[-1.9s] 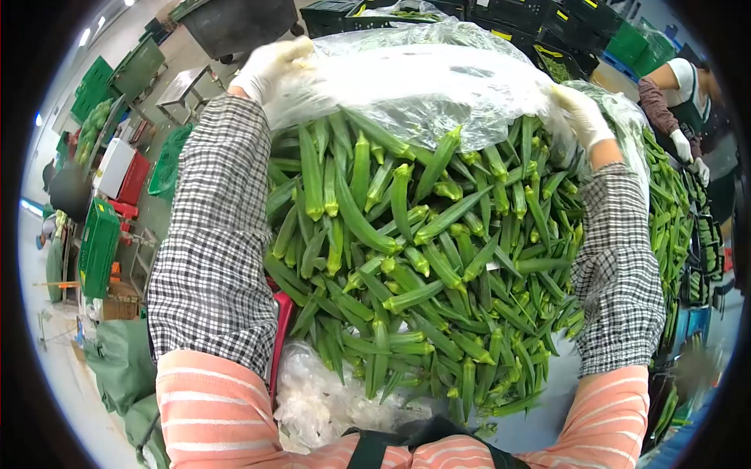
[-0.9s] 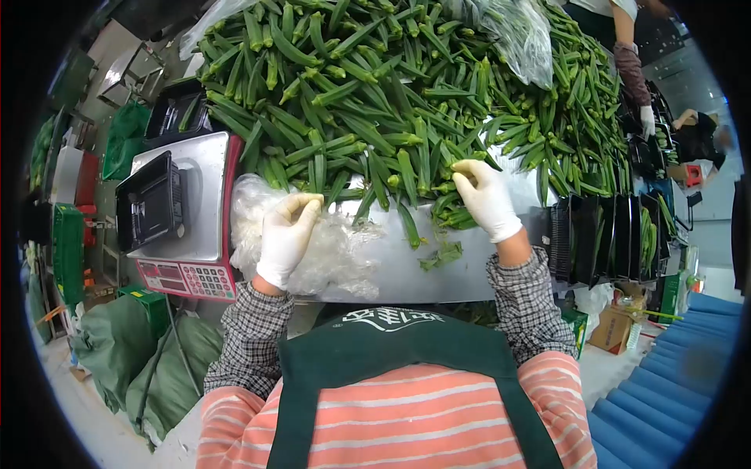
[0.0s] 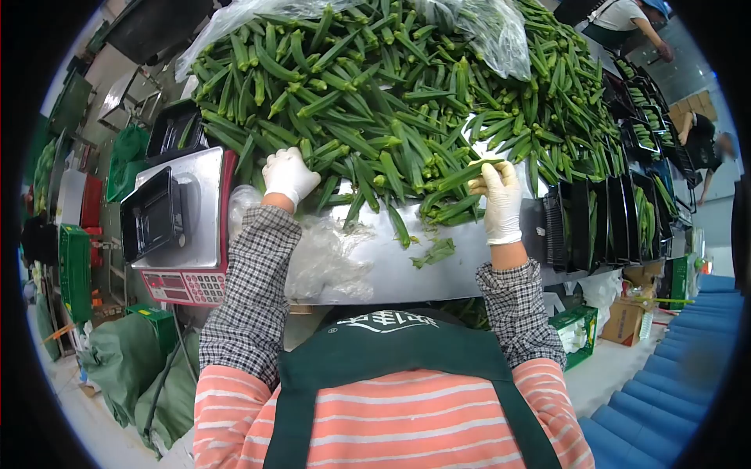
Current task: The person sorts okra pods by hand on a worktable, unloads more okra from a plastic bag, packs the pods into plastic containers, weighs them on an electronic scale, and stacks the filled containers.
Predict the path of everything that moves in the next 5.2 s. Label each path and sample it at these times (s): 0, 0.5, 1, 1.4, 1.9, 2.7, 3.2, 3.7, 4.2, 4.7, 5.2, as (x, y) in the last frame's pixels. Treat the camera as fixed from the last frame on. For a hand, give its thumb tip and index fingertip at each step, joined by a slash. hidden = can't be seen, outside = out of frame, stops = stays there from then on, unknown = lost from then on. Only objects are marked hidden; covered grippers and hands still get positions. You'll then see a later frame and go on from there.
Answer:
bunch of okra pods: hidden (357, 184) (338, 194) (353, 189) (339, 202) (162, 209) (157, 221) stops
bunch of okra pods: hidden hidden hidden hidden hidden (416, 168) (446, 181) (419, 198) (418, 183) (444, 191) (357, 152)
left hand: (309, 174)/(296, 159) (355, 161)/(367, 163) (348, 180)/(353, 174) (360, 182)/(367, 170) (347, 187)/(356, 180) (160, 225)/(151, 188) (304, 170)/(301, 154) (308, 174)/(292, 161) (295, 145)/(286, 144) (336, 182)/(323, 139) (322, 166)/(317, 145)
right hand: (486, 164)/(484, 163) (409, 188)/(409, 177) (408, 160)/(420, 134) (427, 143)/(415, 134) (356, 215)/(350, 188) (402, 178)/(411, 160) (429, 189)/(437, 175) (411, 205)/(416, 197) (407, 196)/(413, 182) (429, 196)/(429, 189) (376, 165)/(378, 145)

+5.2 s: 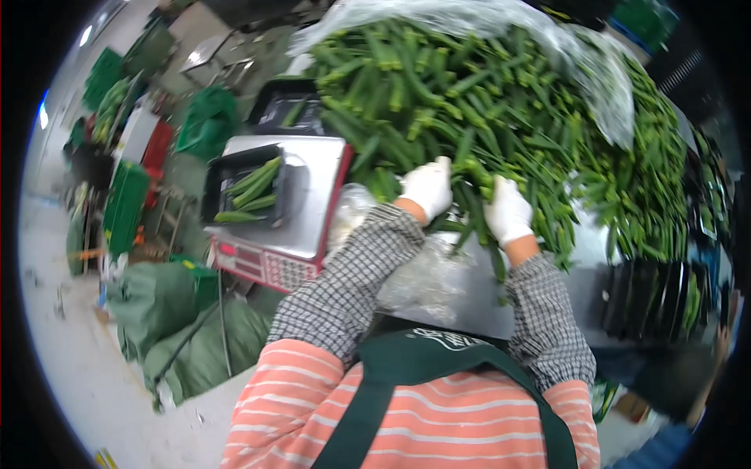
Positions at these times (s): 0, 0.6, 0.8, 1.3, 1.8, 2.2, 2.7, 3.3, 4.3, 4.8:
bunch of okra pods: (472, 182) (221, 115) (219, 164) (254, 185) (254, 185) (254, 185) (254, 185) hidden hidden hidden
few green okra pods: hidden hidden hidden hidden hidden hidden (438, 137) (234, 160) (248, 176) (248, 176)
green okra pod: hidden hidden hidden hidden hidden hidden hidden hidden (244, 173) (254, 141)
left hand: (442, 188)/(441, 166) (220, 138)/(211, 104) (211, 175)/(208, 149) (199, 182)/(191, 153) (219, 186)/(221, 183) (189, 190)/(191, 184) (170, 240)/(172, 234) (180, 260)/(183, 254) (192, 206)/(193, 198) (189, 205)/(188, 196)
right hand: (491, 201)/(497, 182) (507, 211)/(512, 197) (503, 213)/(515, 199) (459, 178)/(466, 160) (416, 178)/(414, 163) (398, 167)/(414, 135) (421, 156)/(427, 142) (228, 189)/(233, 173) (262, 193)/(265, 188) (275, 171)/(269, 166)

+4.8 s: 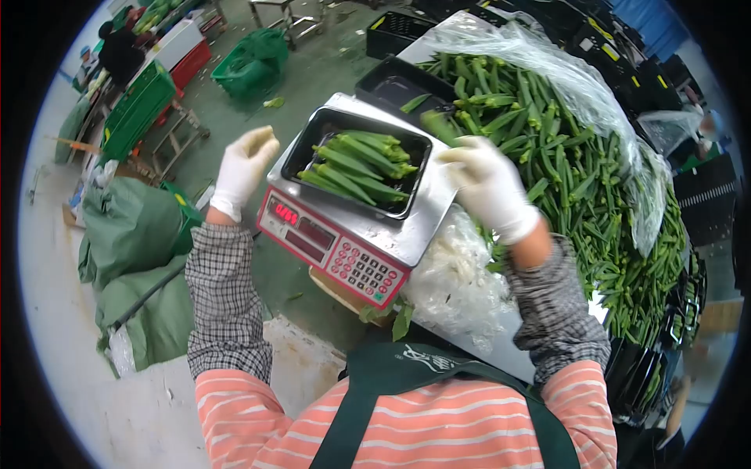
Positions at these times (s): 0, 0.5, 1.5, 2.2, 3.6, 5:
black plastic tray: (357, 163) (357, 163) (602, 251) (673, 395) (648, 392) (648, 392)
black plastic tray: (405, 91) (405, 91) (405, 91) (405, 91) (430, 180) (356, 164)
left hand: (274, 144)/(271, 132) (244, 149)/(241, 138) (433, 107)/(428, 94) (415, 118)/(407, 119) (497, 167)/(484, 144) (577, 207)/(567, 189)
right hand: (452, 173)/(445, 163) (525, 197)/(522, 189) (614, 308)/(608, 302) (652, 429)/(653, 423) (682, 389)/(682, 385) (544, 175)/(535, 166)

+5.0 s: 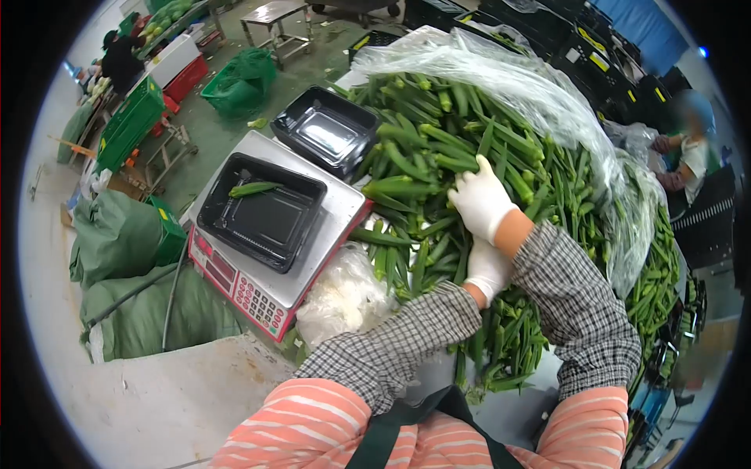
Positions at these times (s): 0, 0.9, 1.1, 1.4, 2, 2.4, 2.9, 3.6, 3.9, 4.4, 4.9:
tall stack of black trays: hidden hidden hidden hidden (733, 248) (733, 248) (710, 263) hidden outside (343, 35) (361, 45)
green okra pod: hidden (615, 293) (584, 299) (569, 294) hidden hidden hidden hidden hidden hidden hidden
left hand: (517, 245)/(508, 222) (502, 232)/(513, 198) (516, 241)/(540, 195) (529, 258)/(554, 244) (520, 256)/(546, 225) (649, 193)/(629, 203) (663, 232)/(666, 250) (537, 46)/(576, 54) (267, 77)/(312, 62) (258, 102)/(295, 106) (307, 123)/(306, 120)
right hand: (468, 207)/(460, 196) (613, 290)/(607, 281) (575, 298)/(578, 291) (561, 294)/(575, 281) (581, 286)/(596, 274) unknown

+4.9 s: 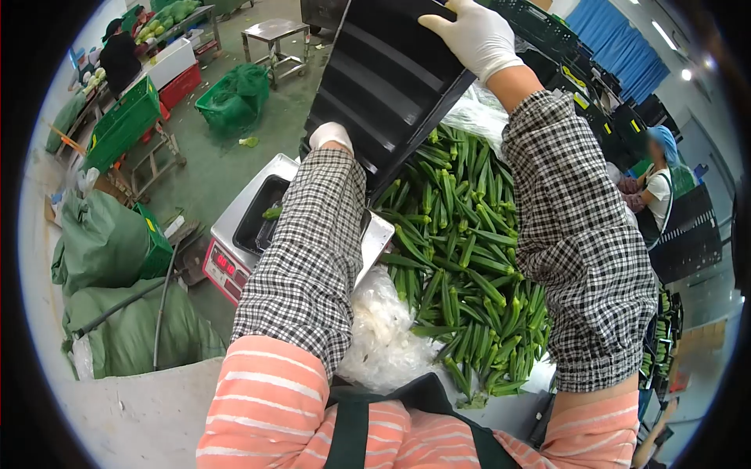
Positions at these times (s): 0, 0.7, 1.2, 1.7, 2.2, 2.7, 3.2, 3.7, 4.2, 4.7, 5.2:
tall stack of black trays: (393, 88) (385, 95) (352, 121) (348, 141) stops
bunch of okra pods: hidden hidden hidden hidden hidden hidden hidden (480, 295) (498, 269) (307, 220) (299, 218)
bunch of okra pods: hidden hidden hidden hidden hidden hidden hidden hidden (484, 314) (521, 297) (297, 236)
left hand: (327, 152)/(325, 149) (328, 147)/(327, 146) (156, 43)/(164, 37) (173, 171)/(180, 152) (466, 327)/(463, 307) (442, 334)/(461, 311) (500, 289)/(499, 279) (481, 303)/(497, 285) (507, 289)/(507, 272) (303, 239)/(314, 212) (244, 202)/(264, 187)
right hand: (425, 16)/(448, 12) (401, 23)/(426, 18) (340, 60)/(363, 49) (491, 244)/(493, 230) (516, 368)/(520, 362) (501, 329)/(523, 307) (535, 344)/(539, 333) (487, 325)/(520, 305) (486, 326)/(505, 308) (528, 285)/(528, 263) (292, 246)/(299, 210)

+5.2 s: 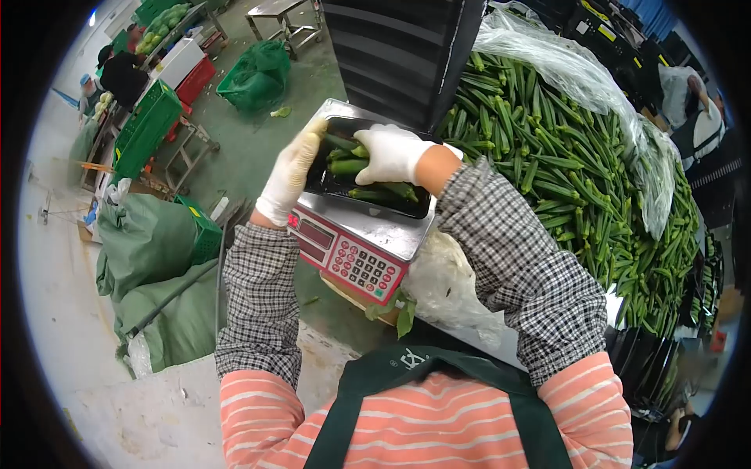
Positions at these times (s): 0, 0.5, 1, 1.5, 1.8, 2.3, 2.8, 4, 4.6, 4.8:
green okra pod: hidden hidden hidden hidden hidden (389, 146) (358, 166) stops
green okra pod: hidden hidden hidden hidden hidden hidden hidden (511, 163) (364, 183) (366, 192)
left hand: (309, 134)/(325, 122) (226, 122)/(245, 113) (258, 157)/(272, 147) (277, 181)/(286, 173) (265, 190)/(272, 182) (265, 186)/(274, 176) (237, 208)/(244, 198) (217, 197)/(224, 187) (225, 210)/(230, 200) (207, 205)/(213, 195)
right hand: (365, 178)/(364, 143) (495, 170)/(496, 156) (533, 237)/(539, 212) (480, 194)/(484, 165) (508, 198)/(507, 194) (428, 155)/(417, 146) (482, 192)/(486, 181) (524, 184)/(518, 173) (398, 186)/(396, 166) (490, 173)/(489, 159)

